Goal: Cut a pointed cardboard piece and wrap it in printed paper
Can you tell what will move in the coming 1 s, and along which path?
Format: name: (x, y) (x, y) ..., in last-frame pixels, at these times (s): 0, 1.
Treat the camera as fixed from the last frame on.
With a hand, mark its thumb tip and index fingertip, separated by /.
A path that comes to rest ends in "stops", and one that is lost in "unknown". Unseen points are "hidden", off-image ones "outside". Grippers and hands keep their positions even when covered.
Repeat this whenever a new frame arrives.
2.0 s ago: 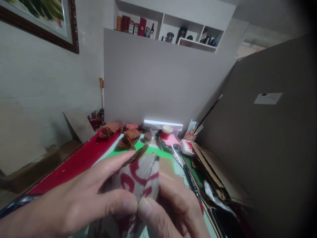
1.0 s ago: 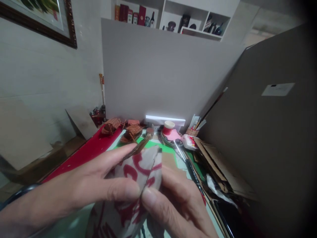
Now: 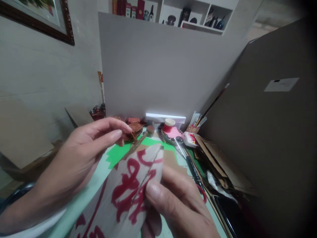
white cardboard piece with red characters: (121, 202) (128, 191)
left hand: (128, 133)/(130, 131) (127, 153)/(136, 142)
right hand: (142, 181)/(138, 207) (149, 171)/(138, 180)

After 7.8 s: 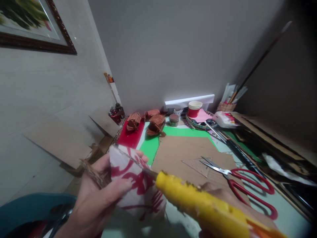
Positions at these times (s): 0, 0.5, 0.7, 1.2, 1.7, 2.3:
white cardboard piece with red characters: (138, 186) (145, 195) (149, 208) (171, 227) (186, 229) (182, 227)
yellow hot glue gun: hidden (190, 167) (184, 177) (187, 174) stops
left hand: (136, 174)/(138, 156) (137, 171)/(135, 153) (142, 179)/(142, 161) (172, 197)/(166, 173) (188, 190)/(176, 169) (188, 190)/(173, 181)

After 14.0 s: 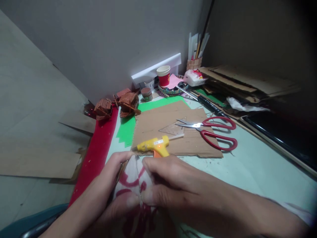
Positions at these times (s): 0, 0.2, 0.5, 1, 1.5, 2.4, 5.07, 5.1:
white cardboard piece with red characters: (135, 202) (133, 202) (129, 199) (125, 203) (114, 197) hidden hidden hidden
right hand: (139, 192)/(143, 201) (139, 184)/(147, 189) (128, 185)/(147, 168) (132, 177)/(149, 176) (160, 140)/(154, 157) (152, 120)/(158, 127) unknown

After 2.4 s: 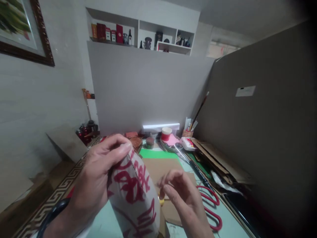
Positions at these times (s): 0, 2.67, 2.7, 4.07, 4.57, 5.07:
white cardboard piece with red characters: (136, 195) (188, 152) (186, 154) (162, 150) (165, 152) (166, 150)
left hand: (133, 144)/(129, 154) (154, 159)/(150, 153) (155, 162)/(154, 154) (150, 164)/(149, 159) (147, 164)/(141, 167) (152, 162)/(144, 166)
right hand: (167, 181)/(168, 186) (183, 170)/(180, 161) (186, 169)/(183, 161) (159, 159)/(151, 172) (151, 180)/(160, 168) (151, 165)/(148, 177)

